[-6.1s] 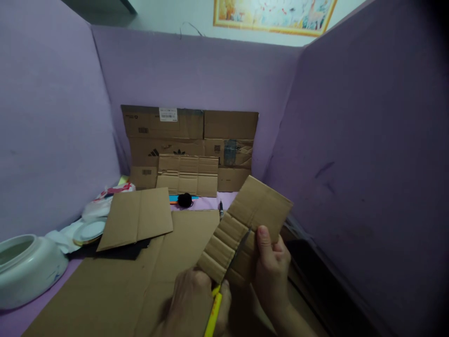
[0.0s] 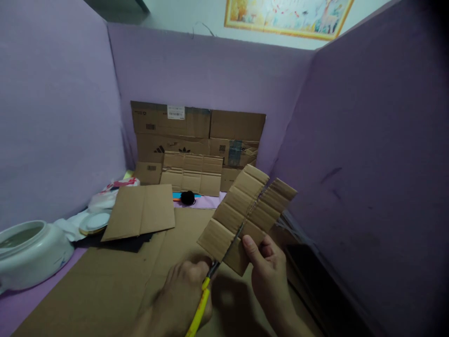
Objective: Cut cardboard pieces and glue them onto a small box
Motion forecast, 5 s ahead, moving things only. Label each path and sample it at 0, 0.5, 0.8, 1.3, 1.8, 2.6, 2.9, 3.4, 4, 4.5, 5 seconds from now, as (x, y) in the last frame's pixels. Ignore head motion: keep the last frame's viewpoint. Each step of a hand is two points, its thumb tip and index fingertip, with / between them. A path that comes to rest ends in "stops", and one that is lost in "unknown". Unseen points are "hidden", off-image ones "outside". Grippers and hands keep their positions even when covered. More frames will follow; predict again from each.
red and yellow scissors: (208, 278) (208, 277) (208, 278) (179, 249) (143, 220) (142, 224) stops
creased brown cardboard piece: (247, 219) (247, 221) (258, 224) (244, 224) (224, 245) (217, 269) (211, 327) (196, 288) (226, 250) (228, 258) (238, 278)
white-backed cardboard strip: hidden hidden (222, 218) (188, 230) (188, 230) (172, 222) (202, 262) (206, 253) (211, 241) (217, 251) (227, 268)
left hand: (199, 287)/(209, 284) (216, 271)/(216, 276) (213, 275)/(214, 280) (185, 244)/(180, 244) (142, 228)/(142, 221) (176, 238)/(182, 214) (190, 268)/(194, 244) unknown
right hand: (245, 235)/(242, 230) (241, 237)/(241, 240) (241, 235)/(240, 230) (235, 233)/(235, 226) (220, 252)/(216, 249) (215, 269)/(214, 274) (231, 268)/(240, 283) (203, 335)/(205, 289) (224, 250)/(225, 254) (237, 235)/(226, 229) (243, 232)/(233, 231)

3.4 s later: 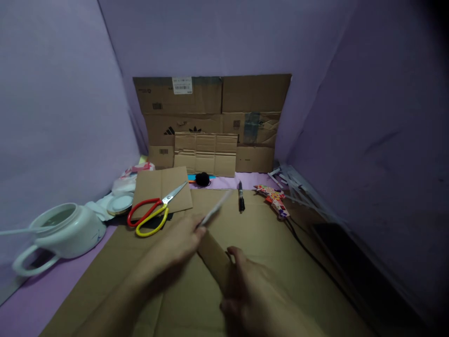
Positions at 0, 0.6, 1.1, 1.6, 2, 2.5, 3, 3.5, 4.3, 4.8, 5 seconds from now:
creased brown cardboard piece: (218, 262) (248, 229) (251, 236) (264, 256) (260, 258) (262, 262) (252, 242) (254, 241) (251, 246) (247, 235) (252, 231)
white-backed cardboard strip: (227, 231) (232, 220) (239, 230) (251, 246) (248, 247) (250, 251) (240, 234) (241, 233) (240, 237) (233, 225) (231, 227)
right hand: (229, 303)/(228, 264) (247, 229)/(246, 232) (261, 214)/(247, 208) (268, 210)/(256, 210) (266, 206)/(257, 208) (270, 208)/(264, 210) (245, 236)/(238, 231) (243, 236)/(237, 230) (254, 216)/(248, 220) (244, 232)/(240, 228) (250, 226)/(246, 220)

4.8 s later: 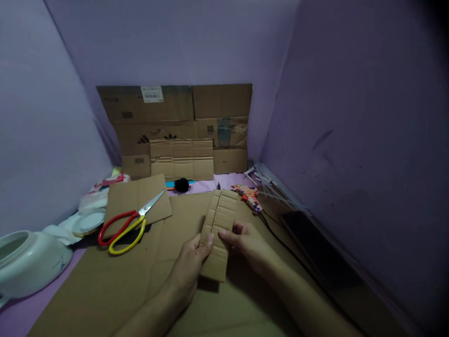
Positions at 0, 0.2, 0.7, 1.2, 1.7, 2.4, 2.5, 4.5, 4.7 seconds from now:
creased brown cardboard piece: (221, 235) (226, 230) (225, 234) (226, 234) (230, 231) (229, 230) (229, 231) (206, 194) (206, 194)
white-backed cardboard strip: (209, 227) (207, 229) (206, 229) (206, 230) (204, 231) (206, 233) (207, 232) (139, 216) (126, 206)
square cardboard sheet: (138, 200) (138, 200) (138, 200) (138, 200) (138, 200) (138, 200) (138, 200) (139, 200) (157, 199)
left hand: (218, 232)/(222, 233) (209, 227)/(215, 226) (204, 225)/(212, 224) (207, 227)/(213, 227) (206, 228)/(210, 229) (210, 232)/(210, 233) (210, 232)/(211, 233) (130, 223)/(137, 215) (118, 213)/(125, 212)
right hand: (216, 232)/(215, 229) (223, 226)/(221, 221) (219, 230)/(217, 225) (220, 230)/(218, 223) (224, 227)/(222, 220) (222, 230)/(221, 218) (222, 232)/(221, 219) (159, 197)/(160, 199) (180, 201)/(178, 202)

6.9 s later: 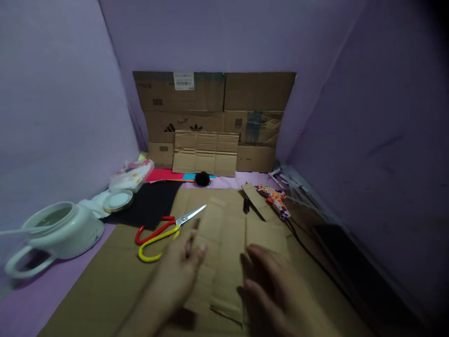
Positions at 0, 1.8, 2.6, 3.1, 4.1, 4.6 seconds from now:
white-backed cardboard strip: (207, 253) (222, 263) (219, 258) stops
right hand: (248, 278)/(244, 248) (229, 263)/(218, 242) (228, 262)/(217, 239) (226, 263)/(220, 235) (240, 250)/(238, 253) (270, 223)/(268, 226)

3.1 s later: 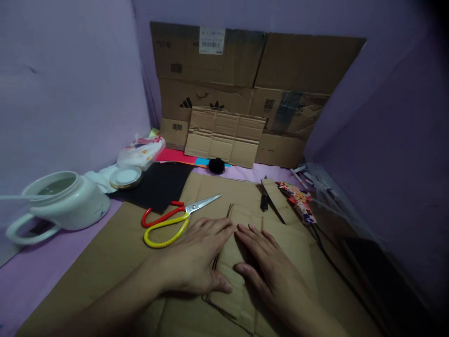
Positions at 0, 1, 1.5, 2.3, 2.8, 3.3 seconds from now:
black pen: (264, 199) (264, 199) (264, 199) (259, 199) (317, 224) hidden
left hand: (228, 292)/(238, 227) (232, 277)/(246, 224) (232, 274)/(245, 225) (231, 273)/(245, 225) (236, 281)/(247, 228) (235, 283)/(245, 232)
right hand: (239, 263)/(235, 231) (260, 255)/(257, 257) (303, 230)/(296, 232) (265, 199)/(259, 198) (326, 222)/(332, 218) unknown

